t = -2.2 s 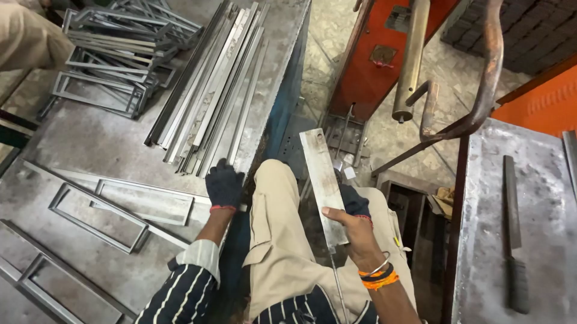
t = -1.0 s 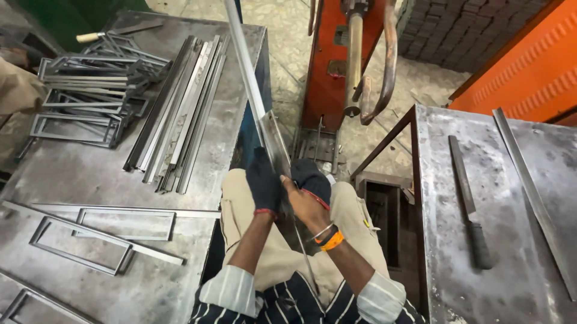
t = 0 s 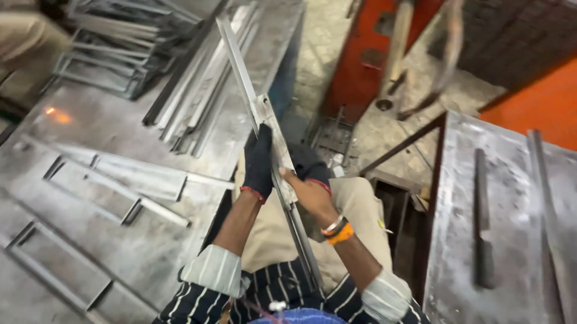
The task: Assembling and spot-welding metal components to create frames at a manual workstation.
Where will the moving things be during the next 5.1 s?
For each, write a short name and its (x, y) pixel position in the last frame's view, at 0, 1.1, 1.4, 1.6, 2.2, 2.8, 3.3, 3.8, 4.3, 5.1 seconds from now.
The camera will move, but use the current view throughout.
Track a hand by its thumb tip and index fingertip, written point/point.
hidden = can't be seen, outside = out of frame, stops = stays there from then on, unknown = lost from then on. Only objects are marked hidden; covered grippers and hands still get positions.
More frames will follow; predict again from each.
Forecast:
flat metal gauge plate with rod: (277, 151) (268, 160) (277, 156) (288, 146) (351, 151) (400, 174) (409, 166) (403, 176) (407, 133) (419, 98)
long metal angle strip: (269, 153) (265, 169) (273, 164) (282, 155) (344, 169) (394, 178) (404, 173) (403, 174) (405, 126) (419, 97)
rectangular metal frame with long rail: (95, 189) (89, 182) (118, 120) (221, 118) (323, 152) (381, 161) (392, 151) (388, 150) (393, 102) (406, 67)
left hand: (264, 127)/(272, 125) (118, 184)/(120, 176) (112, 88)/(92, 70) (196, 73)/(169, 51) (309, 104)/(308, 88) (358, 162)/(364, 136) (365, 155)/(371, 125) (362, 158)/(359, 115) (385, 102)/(383, 102) (398, 70)/(396, 70)
right hand: (286, 173)/(296, 184) (294, 187)/(277, 209) (299, 187)/(283, 204) (304, 187)/(284, 199) (357, 207)/(341, 196) (386, 229)/(369, 243) (389, 226)/(373, 231) (387, 232)/(377, 217) (394, 173)/(371, 193) (404, 136)/(385, 160)

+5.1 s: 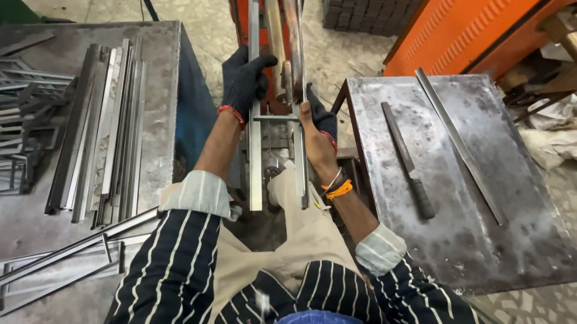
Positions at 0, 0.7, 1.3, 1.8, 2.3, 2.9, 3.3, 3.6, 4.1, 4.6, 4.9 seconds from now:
flat metal gauge plate with rod: (304, 76) hidden hidden (202, 156) (172, 228) (178, 163) (222, 162) (244, 166) (237, 165) (216, 143) (221, 114)
long metal angle strip: (298, 76) (299, 121) (301, 184) (190, 177) (33, 306) outside stops
rectangular metal frame with long rail: (273, 54) (275, 106) (274, 166) (169, 173) (10, 319) outside stops
long metal angle strip: hidden hidden hidden hidden hidden hidden hidden (125, 135) (170, 159) (176, 89) (195, 75)
left hand: (269, 58)/(268, 59) (266, 107)/(271, 104) (260, 168)/(268, 159) (172, 178)/(171, 167) (19, 320)/(17, 320) (55, 309)/(30, 318) (124, 194)/(125, 195) (126, 188)/(122, 190) (172, 172)/(181, 173) (206, 150)/(218, 157) (235, 184)/(237, 173)
right hand: (305, 115)/(302, 142) (302, 169)/(298, 155) (294, 239)/(294, 205) (217, 193)/(242, 200) (182, 232)/(183, 233) (197, 193)/(183, 174) (226, 183)/(219, 161) (245, 187)/(242, 184) (238, 190)/(234, 171) (230, 168)/(228, 164) (230, 144)/(224, 140)

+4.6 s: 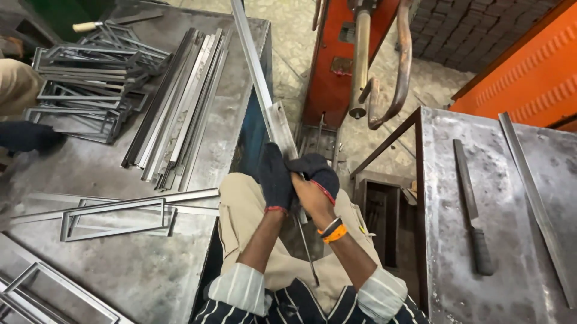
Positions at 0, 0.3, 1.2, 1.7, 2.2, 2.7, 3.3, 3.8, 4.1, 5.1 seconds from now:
flat metal gauge plate with rod: (286, 144) (296, 118) (222, 175) (257, 169) (272, 168) (269, 162) (308, 157) (380, 195) (385, 156) (384, 139)
long metal angle strip: (260, 86) (283, 76) (219, 181) (263, 186) (276, 186) (272, 177) (305, 168) (369, 186) (372, 167) (374, 141)
rectangular metal frame with long rail: (114, 218) (114, 218) (114, 218) (113, 211) (112, 211) (156, 131) (279, 151) (354, 166) (362, 144) (363, 110)
left hand: (273, 148)/(280, 158) (295, 188)/(297, 178) (194, 152)/(214, 160) (140, 192)/(144, 185) (123, 197)/(128, 189) (128, 96)/(113, 82) (259, 119)/(262, 111) (342, 142)/(344, 129) (354, 145)/(355, 126) (352, 115)/(350, 93)
right hand: (292, 172)/(291, 167) (297, 148)/(292, 143) (257, 204)/(243, 219) (289, 193)/(279, 210) (300, 193)/(292, 202) (299, 192)/(292, 207) (326, 206)/(318, 187) (382, 242)/(374, 218) (381, 212)/(367, 201) (384, 178)/(360, 194)

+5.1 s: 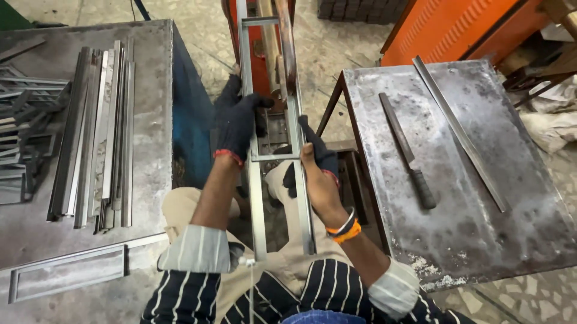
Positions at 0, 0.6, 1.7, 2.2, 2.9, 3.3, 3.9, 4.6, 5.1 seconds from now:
flat metal gauge plate with rod: (300, 112) hidden hidden hidden (257, 167) (207, 219) (196, 212) (229, 175) (228, 181)
long metal angle strip: (296, 117) (293, 77) (292, 162) (295, 170) (247, 191) (137, 191) outside outside outside
rectangular metal frame with long rail: (268, 90) (266, 60) (267, 146) (267, 153) (227, 174) (128, 190) outside outside outside
long metal angle strip: hidden hidden hidden hidden hidden hidden hidden (116, 133) (149, 182)
left hand: (258, 97)/(253, 76) (261, 67)/(260, 58) (256, 150)/(260, 147) (254, 163)/(257, 151) (218, 182)/(213, 161) (130, 194)/(129, 189) outside (118, 205)/(117, 206) (151, 204)/(163, 199)
right hand: (308, 151)/(295, 172) (302, 106)/(301, 92) (294, 215)/(285, 202) (292, 224)/(285, 211) (251, 207)/(250, 201) (219, 230)/(235, 228) (205, 220)/(205, 216) (236, 192)/(233, 186) (235, 196)/(233, 195)

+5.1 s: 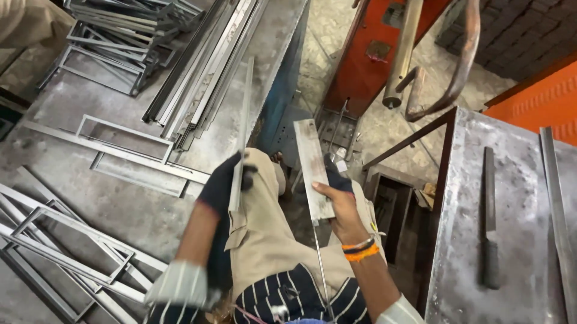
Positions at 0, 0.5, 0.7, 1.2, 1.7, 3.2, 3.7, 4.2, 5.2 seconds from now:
flat metal gauge plate with rod: (314, 168) (307, 121) (324, 103) (312, 111) (302, 140) (306, 144) (313, 143) (307, 140) (363, 156)
long metal angle strip: (243, 135) (291, 67) (312, 80) (304, 123) (291, 151) (302, 159) (309, 157) (302, 153) (354, 157)
rectangular metal frame with long rail: (124, 142) (124, 142) (124, 142) (124, 142) (124, 142) (127, 143) (124, 158) (166, 98) (336, 136)
left hand: (238, 156)/(248, 156) (296, 134)/(301, 142) (309, 160)/(313, 166) (294, 110)/(308, 115) (285, 112)/(300, 123) (144, 166)/(147, 154) (147, 168)/(150, 153) (159, 91)/(147, 50) (339, 96)/(335, 79)
right hand: (316, 186)/(311, 183) (306, 156)/(308, 155) (321, 124)/(321, 114) (312, 134)/(321, 158) (319, 160)/(302, 166) (322, 173)/(315, 185) (330, 169)/(317, 170) (322, 174)/(302, 185) (368, 202)/(350, 201)

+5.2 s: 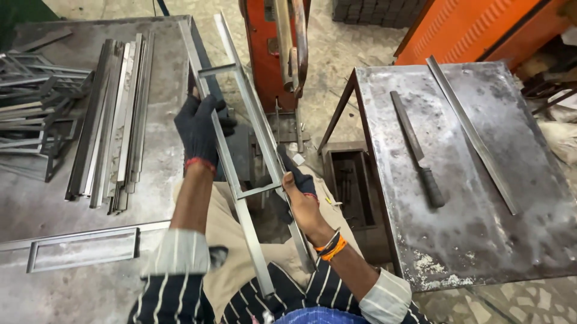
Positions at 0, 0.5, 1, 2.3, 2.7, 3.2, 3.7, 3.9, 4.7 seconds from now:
flat metal gauge plate with rod: (269, 140) (316, 135) (316, 125) hidden hidden hidden hidden hidden (199, 220)
long metal angle strip: (265, 144) (310, 144) (311, 134) (301, 73) (304, 69) (301, 114) (298, 166) (300, 156) (126, 216)
rectangular metal frame with long rail: (236, 132) (291, 127) (291, 108) (273, 41) (285, 33) (286, 89) (289, 151) (288, 145) (71, 228)
left hand: (211, 97)/(205, 84) (273, 138)/(259, 102) (277, 125)/(278, 107) (274, 58)/(271, 51) (273, 55)/(276, 51) (265, 110)/(274, 106) (261, 171)/(268, 167) (264, 162)/(275, 161) (96, 228)/(88, 233)
right hand: (288, 177)/(278, 184) (324, 185)/(317, 166) (323, 176)/(306, 189) (308, 95)/(301, 106) (303, 93)/(307, 75) (302, 157)/(299, 142) (299, 223)/(303, 192) (297, 224)/(297, 206) (216, 220)/(212, 220)

